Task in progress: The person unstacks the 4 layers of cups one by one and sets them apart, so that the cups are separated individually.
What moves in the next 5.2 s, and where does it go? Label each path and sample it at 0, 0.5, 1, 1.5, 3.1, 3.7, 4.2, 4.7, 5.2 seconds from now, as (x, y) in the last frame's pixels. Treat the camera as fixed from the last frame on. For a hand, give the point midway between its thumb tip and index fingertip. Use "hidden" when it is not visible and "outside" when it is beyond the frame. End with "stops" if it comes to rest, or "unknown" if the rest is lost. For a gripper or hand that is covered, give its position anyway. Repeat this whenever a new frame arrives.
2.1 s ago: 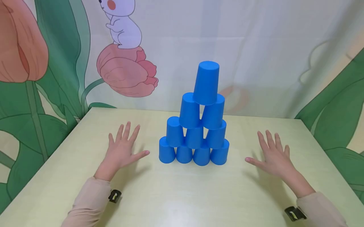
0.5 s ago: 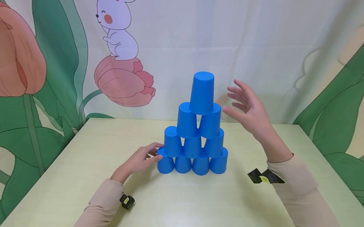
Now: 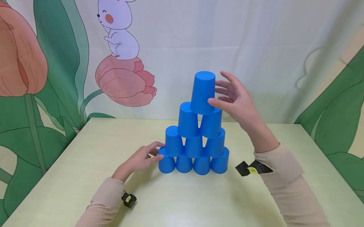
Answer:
blue plastic cup: (203, 92) (203, 92) (214, 89) (236, 90) (254, 113) (255, 120) (257, 126) (256, 130) (254, 135)
right hand: (213, 87) (205, 86) (214, 86) (233, 87) (250, 109) (252, 116) (254, 121) (254, 125) (252, 129)

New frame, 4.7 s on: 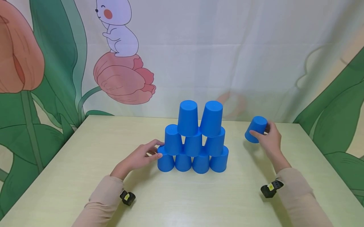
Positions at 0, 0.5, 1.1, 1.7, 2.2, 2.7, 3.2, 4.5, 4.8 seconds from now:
blue plastic cup: (256, 129) (253, 135) (250, 139) stops
blue plastic cup: (212, 119) (212, 119) (212, 119) (212, 119) (212, 119) (212, 119) (212, 119) (218, 119) (223, 119)
right hand: (254, 124) (251, 128) (249, 134) (252, 123) (239, 117) (228, 115) (216, 116) (214, 119) (220, 120)

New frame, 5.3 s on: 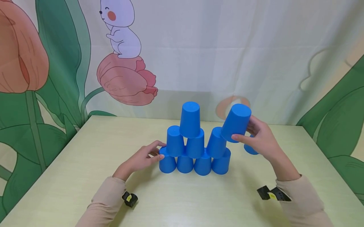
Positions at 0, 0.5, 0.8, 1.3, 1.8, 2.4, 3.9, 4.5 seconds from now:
blue plastic cup: (236, 123) (247, 131) (256, 134) (273, 137) (283, 139) (284, 140) (274, 143) (274, 145)
right hand: (231, 124) (241, 130) (249, 133) (263, 135) (275, 137) (277, 137) (267, 139) (266, 141)

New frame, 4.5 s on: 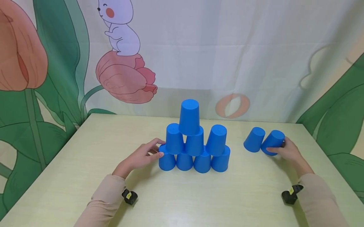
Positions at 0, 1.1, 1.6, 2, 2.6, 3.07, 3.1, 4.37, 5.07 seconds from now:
right hand: (265, 139) (274, 132) (270, 128) (263, 126) (247, 124) (232, 125) (231, 125) (202, 118) (191, 111)

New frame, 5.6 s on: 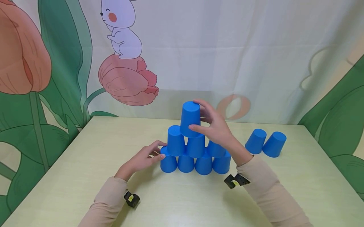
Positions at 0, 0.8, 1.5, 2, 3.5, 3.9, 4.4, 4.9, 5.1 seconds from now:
blue plastic cup: (191, 119) (203, 122) (223, 125) (242, 126) (284, 134) (292, 136) (303, 139) (307, 141) (306, 141)
right hand: (191, 112) (205, 115) (225, 120) (241, 121) (282, 127) (290, 129) (300, 131) stops

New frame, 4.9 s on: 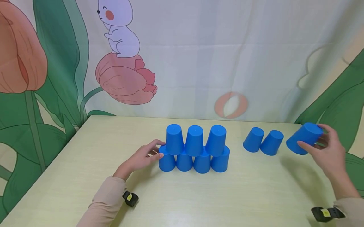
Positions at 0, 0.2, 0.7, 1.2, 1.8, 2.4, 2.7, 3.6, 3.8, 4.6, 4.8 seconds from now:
blue plastic cup: (304, 139) (302, 139) (298, 138) (295, 141) (292, 145) stops
right hand: (300, 129) (299, 130) (294, 129) (291, 132) (290, 138) (295, 135) (296, 133) (279, 130) (273, 131) (250, 135) (246, 137)

